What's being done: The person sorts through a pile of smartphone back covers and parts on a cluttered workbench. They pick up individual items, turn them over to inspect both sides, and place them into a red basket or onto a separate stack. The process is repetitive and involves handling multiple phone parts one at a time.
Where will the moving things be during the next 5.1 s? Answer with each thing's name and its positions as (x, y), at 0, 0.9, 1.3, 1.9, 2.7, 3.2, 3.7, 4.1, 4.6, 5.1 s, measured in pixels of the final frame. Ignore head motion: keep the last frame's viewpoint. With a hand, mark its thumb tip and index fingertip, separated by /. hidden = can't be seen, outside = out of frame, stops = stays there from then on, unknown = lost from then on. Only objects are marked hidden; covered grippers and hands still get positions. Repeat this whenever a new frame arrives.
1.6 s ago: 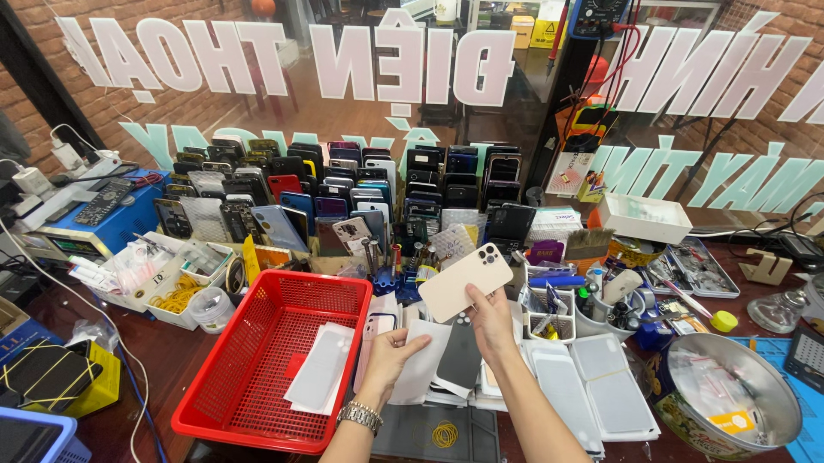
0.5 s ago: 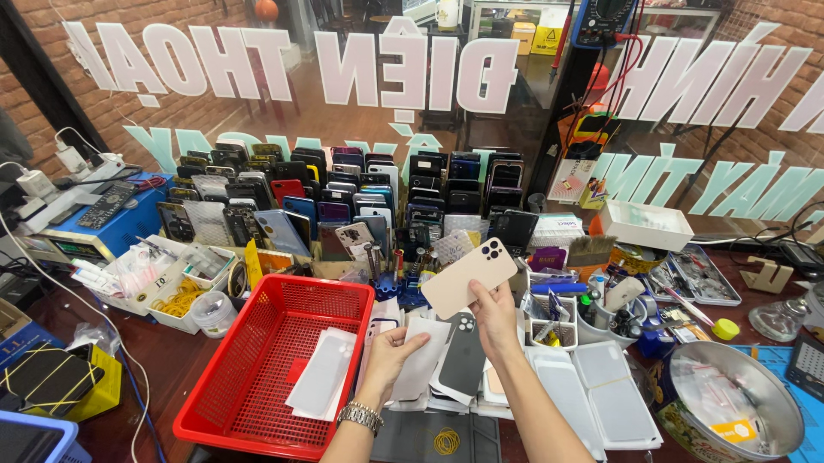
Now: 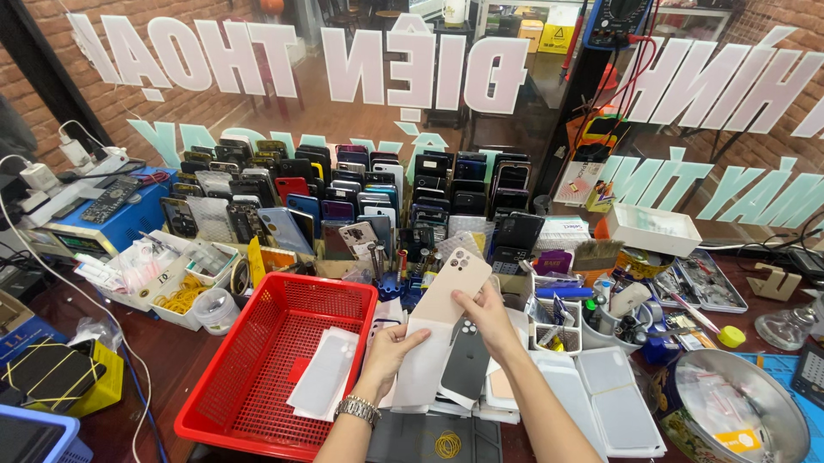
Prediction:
gold phone back cover: (451, 291) (433, 331) (425, 327) hidden hidden hidden hidden hidden hidden hidden
white paper sleeve: (421, 364) (433, 347) (426, 331) (331, 358) (332, 367) stops
dark gray phone back cover: (466, 360) (466, 360) (466, 360) (466, 360) (470, 353) (467, 355) (475, 350) (466, 351) (444, 343) (454, 334)
white paper sleeve: hidden hidden hidden hidden hidden hidden hidden hidden (485, 345) (441, 357)
left hand: (426, 334)/(430, 331) (431, 304)/(435, 307) (421, 322)/(422, 315) (318, 353)/(316, 335) (456, 351)/(445, 344) (458, 364)/(440, 357) (472, 364)/(443, 346) (468, 367)/(444, 353) (446, 353)/(423, 346) (445, 333)/(442, 324)
right hand: (457, 292)/(460, 276) (446, 306)/(444, 287) (447, 305)/(446, 286) (424, 330)/(421, 322) (437, 438)/(435, 427) (423, 434)/(421, 427) (470, 377)/(468, 372) (502, 340)/(495, 336) (491, 343)/(498, 342) (454, 326)/(453, 320)

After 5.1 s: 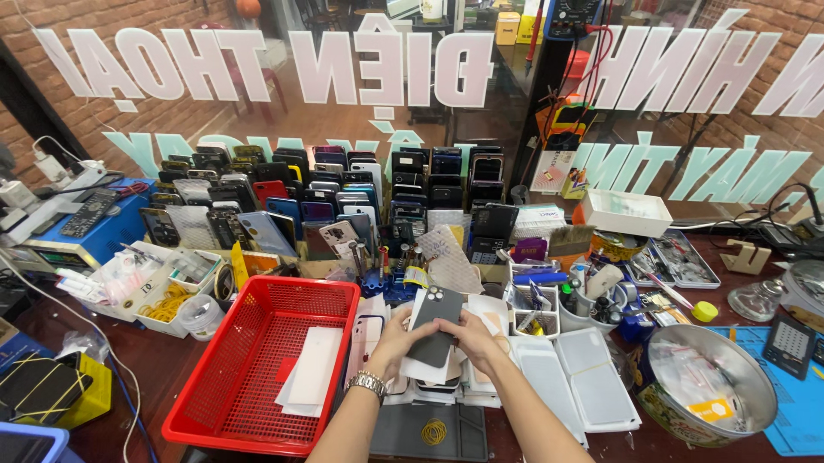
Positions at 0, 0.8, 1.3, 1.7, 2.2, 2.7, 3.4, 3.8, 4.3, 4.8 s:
dark gray phone back cover: (435, 327) (471, 303) (468, 262) (440, 280) (386, 324) (367, 318) hidden hidden hidden hidden
white paper sleeve: (425, 350) (418, 329) (415, 328) (411, 338) (385, 330) (367, 321) (332, 365) (314, 370) stops
gold back cover with round hole: hidden (438, 356) (438, 356) (438, 356) (438, 356) (438, 356) (438, 356) (421, 344) (437, 340) (469, 317)
white sleeve with handwriting: hidden hidden (467, 327) (467, 327) (467, 327) (467, 327) (467, 327) (467, 327) (467, 327) (428, 301)
left hand: (428, 327)/(425, 319) (419, 312)/(422, 312) (421, 320)/(421, 316) (415, 319)/(421, 321) (384, 303)/(390, 305) (337, 307)/(342, 312) (327, 357)/(311, 345) (397, 326)/(398, 322) (431, 337)/(424, 333) (407, 317)/(410, 316)
right hand: (437, 320)/(436, 314) (471, 298)/(474, 286) (477, 266)/(482, 254) (449, 271)/(446, 264) (400, 305)/(397, 288) (384, 301)/(387, 298) (376, 328)/(371, 325) (432, 330)/(446, 316) (438, 339)/(456, 328) (476, 313)/(472, 309)

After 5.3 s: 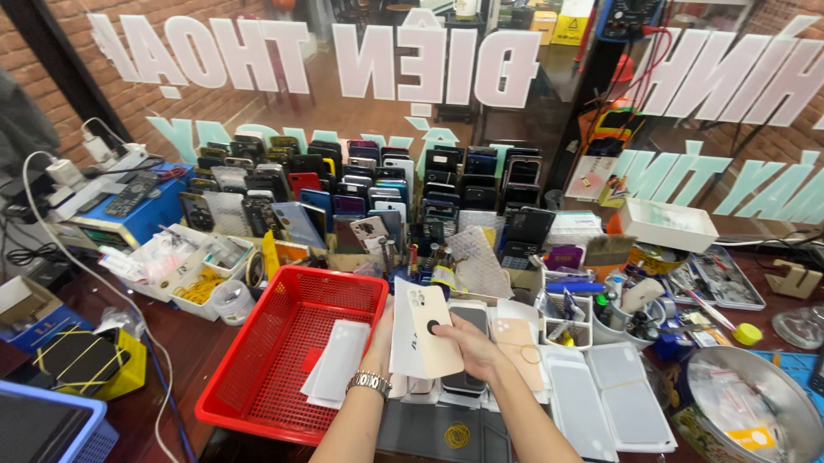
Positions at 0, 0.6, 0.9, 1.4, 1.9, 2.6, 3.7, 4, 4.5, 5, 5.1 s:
gold back cover with round hole: (435, 331) (438, 261) (419, 261) (371, 281) (359, 300) (380, 290) hidden hidden hidden hidden hidden
white sleeve with handwriting: (408, 332) (372, 341) (373, 340) (339, 349) (345, 304) (369, 294) hidden hidden hidden hidden hidden
stack of white-sleeved back covers: (333, 368) (333, 368) (333, 368) (333, 368) (331, 367) (338, 361) (414, 341) (427, 353) (402, 322) (432, 308) (425, 306)
left hand: (398, 299)/(420, 300) (381, 311)/(386, 312) (385, 313)/(388, 313) (357, 305)/(364, 309) (337, 326)/(328, 331) (353, 351)/(343, 348) (427, 299)/(436, 304) (428, 312)/(453, 327) (399, 290)/(422, 297) (422, 287)/(439, 298) (425, 288)/(439, 300)
right hand: (435, 328)/(428, 316) (445, 267)/(452, 250) (427, 267)/(434, 250) (388, 264)/(396, 238) (385, 285)/(387, 266) (411, 275)/(419, 265) (418, 333)/(423, 322) (431, 281)/(428, 292) (411, 374)/(411, 317) (439, 326)/(444, 309) (440, 331)/(439, 312)

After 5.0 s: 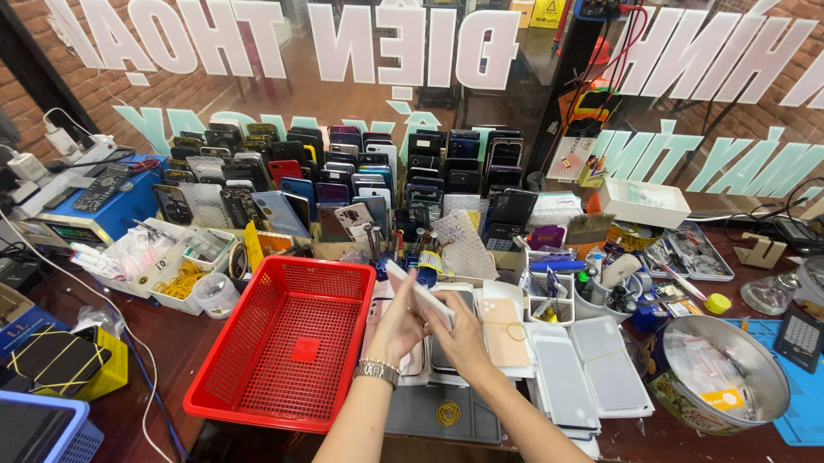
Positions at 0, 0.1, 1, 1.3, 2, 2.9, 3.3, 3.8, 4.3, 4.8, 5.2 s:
stack of white-sleeved back covers: (420, 296) (413, 294) (418, 313) (420, 311) (418, 301) (421, 319) (400, 306) (399, 303) (402, 305) stops
yellow rubber band: hidden hidden hidden hidden hidden hidden hidden hidden (445, 412) (445, 292) (437, 290)
left hand: (409, 277)/(427, 287) (413, 278)/(427, 289) (404, 303)/(416, 296) (413, 300)/(408, 283) (413, 282)/(434, 286) (410, 282)/(432, 282) (401, 296)/(420, 288) (389, 287)/(418, 286) (405, 295)/(428, 294) (412, 306)/(432, 290) (410, 302)/(429, 291)
right hand: (427, 314)/(432, 298) (429, 319)/(427, 301) (452, 291)/(453, 280) (437, 301)/(431, 295) (428, 295)/(434, 282) (430, 319)/(420, 309) (442, 340)/(436, 350) (443, 408)/(442, 402) (446, 403)/(442, 391) (451, 286)/(456, 286) (443, 288)/(444, 279)

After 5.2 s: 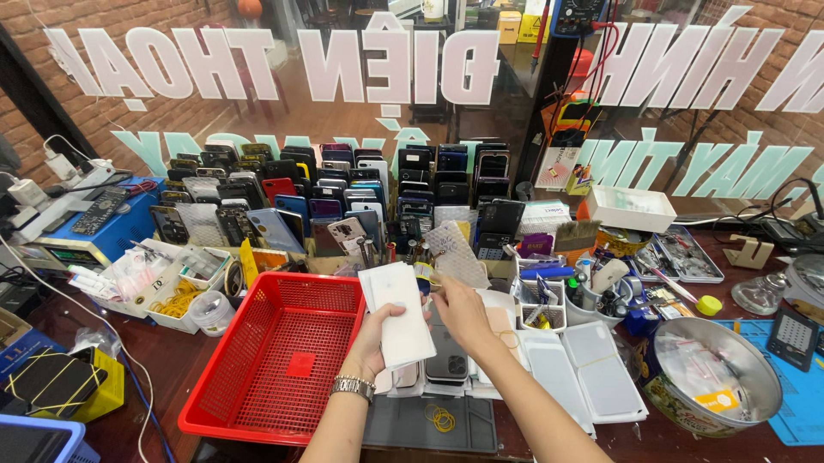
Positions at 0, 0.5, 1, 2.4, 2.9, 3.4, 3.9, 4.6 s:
stack of white-sleeved back covers: (398, 315) (407, 311) (403, 322) (281, 302) (280, 311) (287, 289) (289, 297) (323, 301)
left hand: (403, 309)/(422, 297) (412, 307)/(436, 297) (413, 329)/(421, 315) (290, 320)/(297, 316) (300, 323)/(302, 311) (288, 315)/(262, 304) (325, 325)/(320, 297) (436, 322)/(432, 323)
right hand: (436, 295)/(436, 285) (440, 286)/(435, 284) (470, 255)/(445, 267) (328, 298)/(326, 292) (304, 309)/(293, 293) (329, 298)/(327, 291) (328, 300)/(325, 292) (481, 316)/(475, 322)

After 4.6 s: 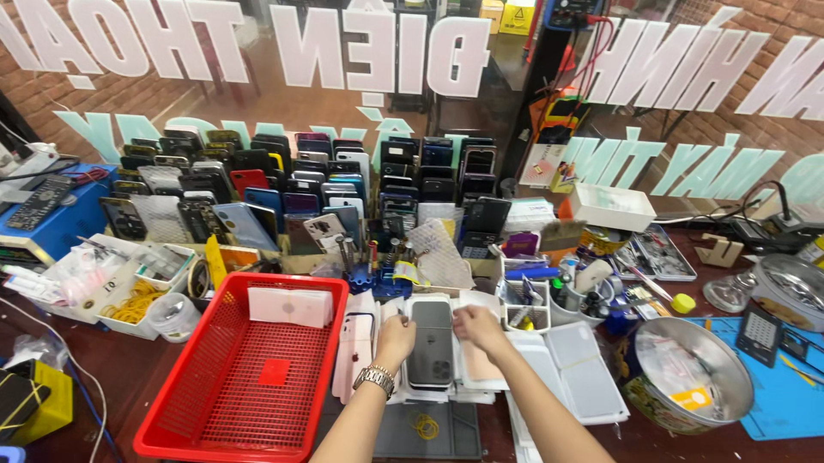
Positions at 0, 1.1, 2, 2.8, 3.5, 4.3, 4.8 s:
stack of back covers with gray top: (430, 343) (414, 345) (414, 351) (439, 401) (419, 326) stops
left hand: (412, 319)/(407, 321) (407, 336)/(419, 340) (413, 354)/(437, 339) (430, 369)/(440, 379) (413, 319)/(414, 310) (409, 322)/(420, 318) (399, 312)/(407, 307)
right hand: (457, 310)/(451, 316) (418, 326)/(424, 319) (455, 249)/(451, 260) (456, 386)/(447, 384) (435, 326)/(447, 315) (444, 328)/(439, 320) (451, 326)/(442, 323)

